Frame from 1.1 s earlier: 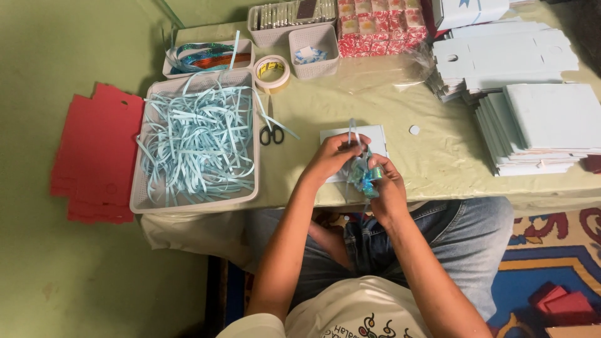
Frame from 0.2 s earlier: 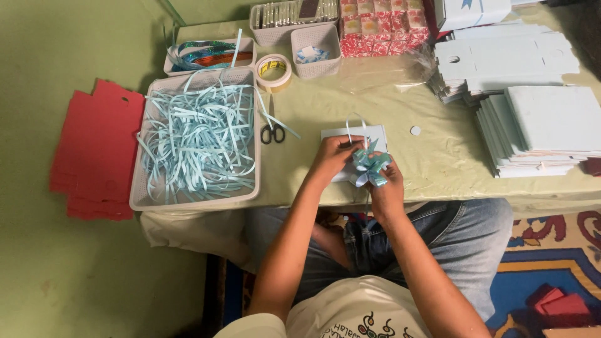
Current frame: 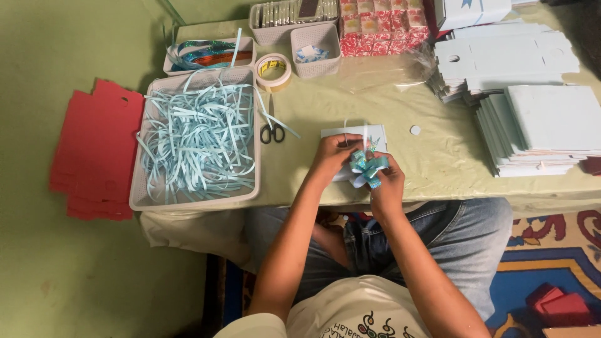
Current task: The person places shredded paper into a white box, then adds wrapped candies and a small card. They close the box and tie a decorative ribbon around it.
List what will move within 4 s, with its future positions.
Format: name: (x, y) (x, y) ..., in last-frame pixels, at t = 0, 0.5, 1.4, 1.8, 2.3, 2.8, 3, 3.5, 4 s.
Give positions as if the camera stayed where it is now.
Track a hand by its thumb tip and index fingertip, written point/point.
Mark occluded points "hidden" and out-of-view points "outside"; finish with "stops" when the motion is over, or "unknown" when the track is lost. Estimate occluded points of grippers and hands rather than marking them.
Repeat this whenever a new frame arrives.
shiny blue ribbon bow: (368, 167) (375, 158) (356, 155) (365, 171) (352, 178) stops
left hand: (365, 144)/(363, 139) (354, 145)/(356, 145) (343, 140)/(336, 134) (339, 131)/(332, 127) (330, 114)/(326, 117) (330, 132)/(325, 101) (320, 122)/(343, 104) (343, 142)/(345, 138) (338, 141)/(347, 136)
right hand: (368, 161)/(367, 157) (388, 161)/(385, 164) (361, 176)/(362, 184) (365, 182)/(362, 185) stops

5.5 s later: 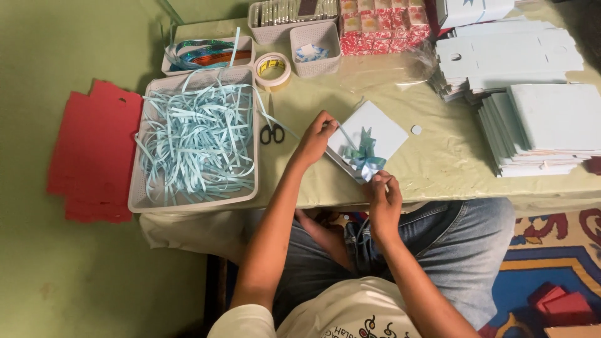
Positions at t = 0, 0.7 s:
white gift box: (365, 141) (359, 154)
left hand: (333, 122)/(335, 126) (328, 136)/(332, 146)

